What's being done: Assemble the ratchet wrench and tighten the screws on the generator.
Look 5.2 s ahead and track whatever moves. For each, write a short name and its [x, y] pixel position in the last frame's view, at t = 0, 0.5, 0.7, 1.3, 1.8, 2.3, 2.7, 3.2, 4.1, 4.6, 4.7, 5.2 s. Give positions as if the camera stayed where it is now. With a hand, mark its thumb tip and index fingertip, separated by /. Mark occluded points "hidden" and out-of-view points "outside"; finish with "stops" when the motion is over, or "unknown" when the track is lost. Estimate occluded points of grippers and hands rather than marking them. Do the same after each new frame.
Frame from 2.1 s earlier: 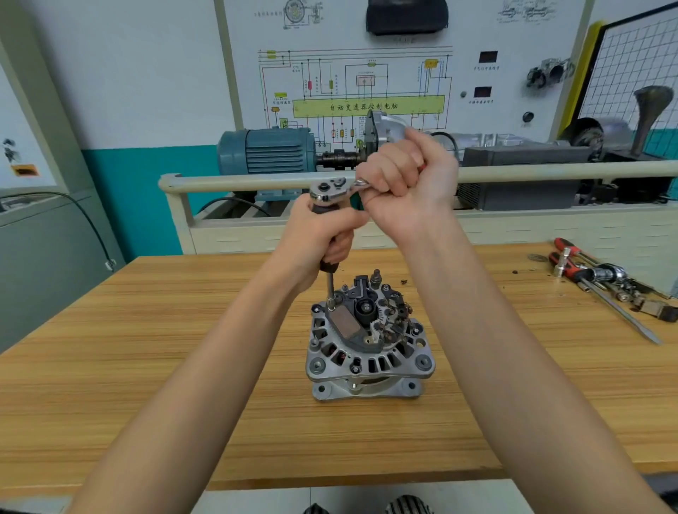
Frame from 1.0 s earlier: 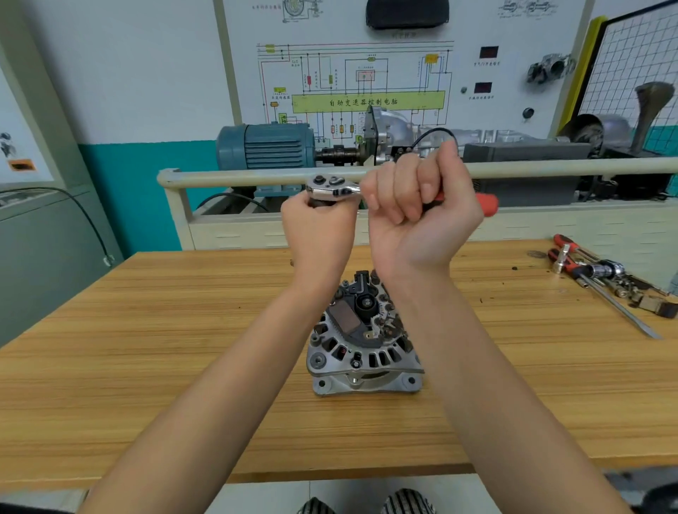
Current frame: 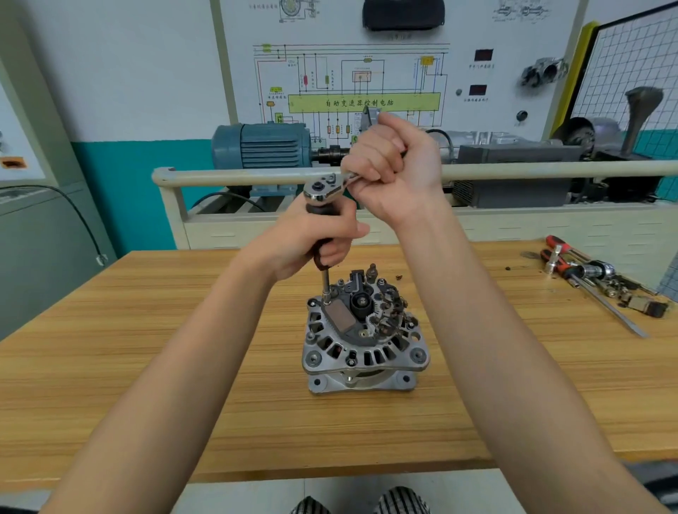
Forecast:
red-handled ratchet wrench with socket extension: [328, 189] [326, 185] [334, 194] [314, 176] [258, 200] [284, 243] [295, 255] [295, 263] [287, 182] [325, 171] [326, 171] [344, 196]
left hand: [366, 234]/[334, 244] [356, 213]/[336, 219] [373, 244]/[342, 252] [335, 186]/[322, 196] [277, 210]/[262, 217] [311, 270]/[293, 265] [322, 283]/[316, 285] [326, 293]/[322, 294] [307, 192]/[299, 202] [333, 179]/[325, 197] [334, 180]/[328, 198] [354, 199]/[347, 224]
right hand: [377, 118]/[408, 151] [414, 127]/[418, 185] [382, 124]/[410, 156] [378, 125]/[388, 165] [324, 285]/[326, 284] [317, 294]/[321, 291] [320, 292]/[320, 291] [320, 294]/[326, 294] [329, 210]/[341, 195] [353, 230]/[356, 157] [342, 231]/[352, 161] [398, 198]/[394, 202]

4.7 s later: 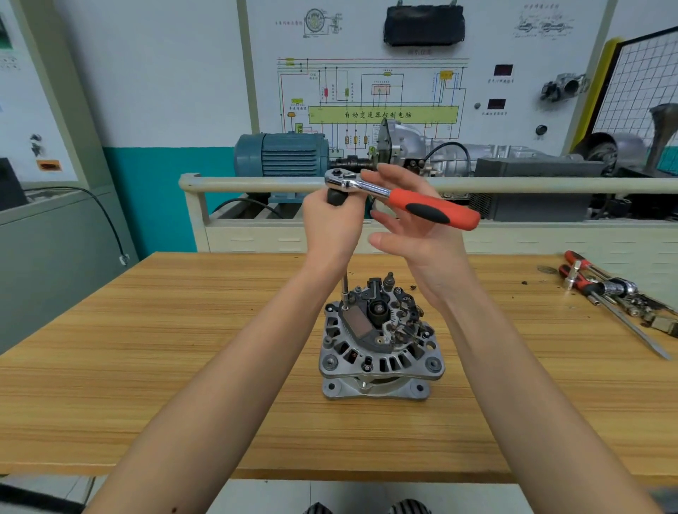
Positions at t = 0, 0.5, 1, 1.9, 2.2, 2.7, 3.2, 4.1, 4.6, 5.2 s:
red-handled ratchet wrench with socket extension: [350, 182] [368, 206] [366, 207] [365, 204] [369, 200] [355, 206] [359, 205] [352, 207] [354, 199] [363, 193]
left hand: [357, 191]/[351, 208] [376, 209]/[369, 233] [381, 223]/[371, 241] [373, 225]/[363, 233] [401, 238]/[373, 245] [377, 228]/[364, 241] [379, 225]/[365, 232] [367, 224]/[357, 231] [389, 234]/[363, 242] [378, 217]/[365, 221]
right hand: [365, 240]/[376, 173] [421, 209]/[417, 213] [467, 153]/[474, 205] [453, 198]/[461, 256] [413, 146]/[444, 171] [452, 172]/[460, 230] [446, 163]/[465, 207] [445, 186]/[449, 239] [398, 143]/[426, 166] [337, 305]/[378, 264]

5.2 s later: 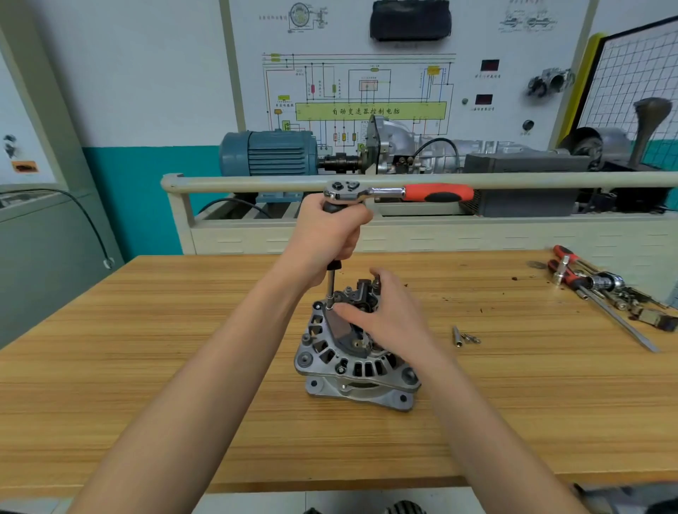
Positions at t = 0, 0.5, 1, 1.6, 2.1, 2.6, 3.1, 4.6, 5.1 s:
red-handled ratchet wrench with socket extension: [349, 193] [353, 186] [377, 188] [373, 190] [375, 193] [373, 198] [400, 204] [380, 207] [371, 201]
silver generator (alternator): [356, 349] [359, 347] [380, 346] [391, 344] stops
left hand: [365, 218]/[350, 222] [366, 214]/[349, 215] [390, 215]/[372, 219] [386, 210]/[372, 218] [409, 237]/[381, 245] [378, 218]/[370, 224] [434, 253]/[400, 260] [422, 259]/[383, 263] [376, 218]/[369, 230]
right hand: [325, 309]/[367, 264] [332, 310]/[361, 282] [356, 325]/[359, 280] [495, 141]/[509, 189] [457, 146]/[487, 176] [497, 192]/[497, 236] [431, 146]/[462, 171] [436, 138]/[473, 167] [512, 175]/[514, 238]

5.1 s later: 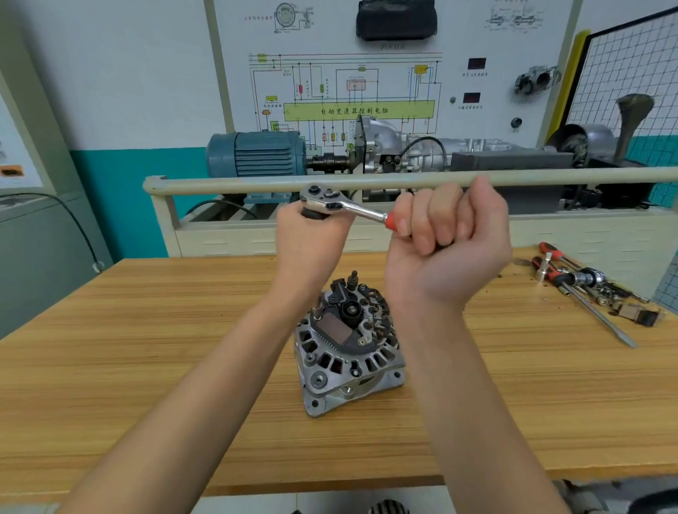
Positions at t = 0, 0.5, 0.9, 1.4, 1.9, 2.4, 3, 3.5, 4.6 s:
red-handled ratchet wrench with socket extension: [328, 201] [344, 205] [345, 198] [337, 192] [336, 201] [331, 194] [330, 192] [349, 203] [340, 197]
left hand: [343, 218]/[332, 230] [372, 240]/[340, 247] [365, 225]/[348, 232] [354, 211]/[344, 223] [371, 250]/[341, 253] [350, 215]/[336, 221] [349, 214]/[334, 221] [382, 253]/[346, 253] [351, 214]/[336, 224]
right hand: [461, 173]/[456, 236] [431, 154]/[457, 191] [458, 152]/[482, 196] [457, 167]/[464, 215] [393, 136]/[426, 165] [460, 163]/[453, 222] [453, 162]/[459, 214] [403, 142]/[434, 170] [470, 165]/[475, 222]

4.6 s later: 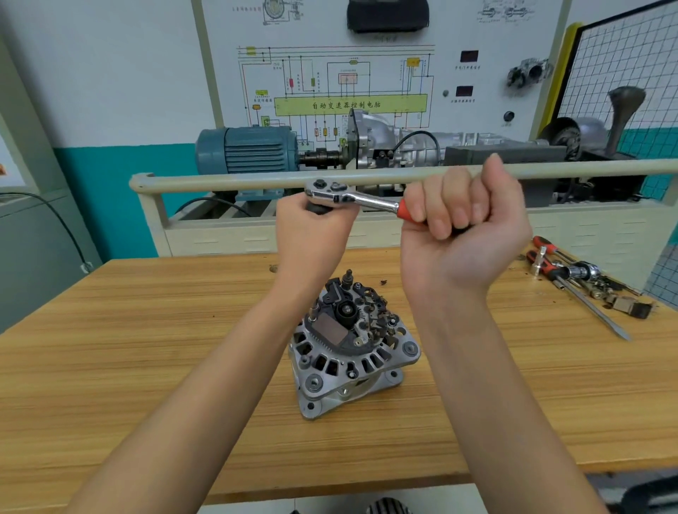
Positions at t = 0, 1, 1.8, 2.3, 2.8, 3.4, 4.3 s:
red-handled ratchet wrench with socket extension: [333, 194] [321, 188] [232, 228] [235, 238] [243, 212] [307, 175] [336, 210]
left hand: [345, 211]/[329, 222] [338, 202]/[320, 217] [255, 235]/[237, 246] [257, 247]/[243, 256] [269, 223]/[255, 232] [325, 189]/[308, 205] [365, 229]/[343, 243]
right hand: [468, 159]/[476, 219] [448, 138]/[467, 188] [302, 322]/[306, 322] [302, 308]/[304, 308] [308, 252]/[322, 229] [383, 155]/[369, 162] [458, 180]/[473, 231]

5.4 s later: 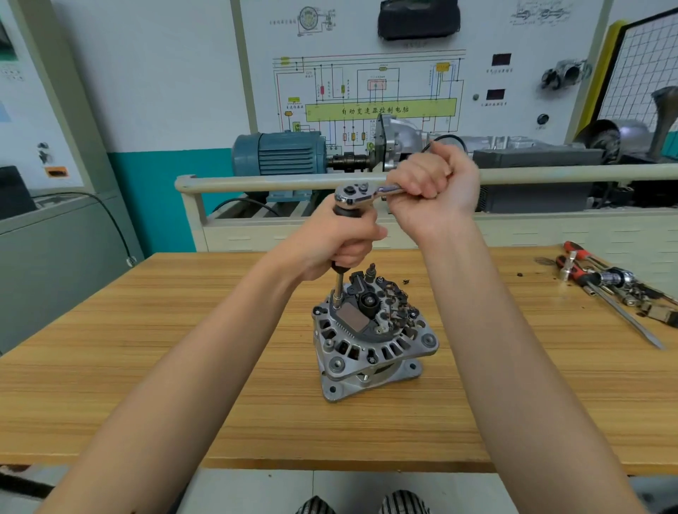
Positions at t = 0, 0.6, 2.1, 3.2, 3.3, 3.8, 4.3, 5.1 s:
red-handled ratchet wrench with socket extension: [355, 196] [368, 189] [361, 194] [355, 192] stops
left hand: [386, 235]/[353, 235] [387, 222]/[369, 227] [396, 231]/[356, 240] [380, 217]/[354, 229] [375, 210]/[352, 216] [393, 230]/[359, 235] [368, 212]/[357, 215] [374, 217]/[355, 219]
right hand: [425, 148]/[451, 179] [463, 161]/[477, 200] [399, 139]/[429, 166] [443, 152]/[456, 189] [455, 169]/[451, 214] [403, 140]/[429, 166] [455, 179]/[445, 219] [452, 154]/[458, 194]

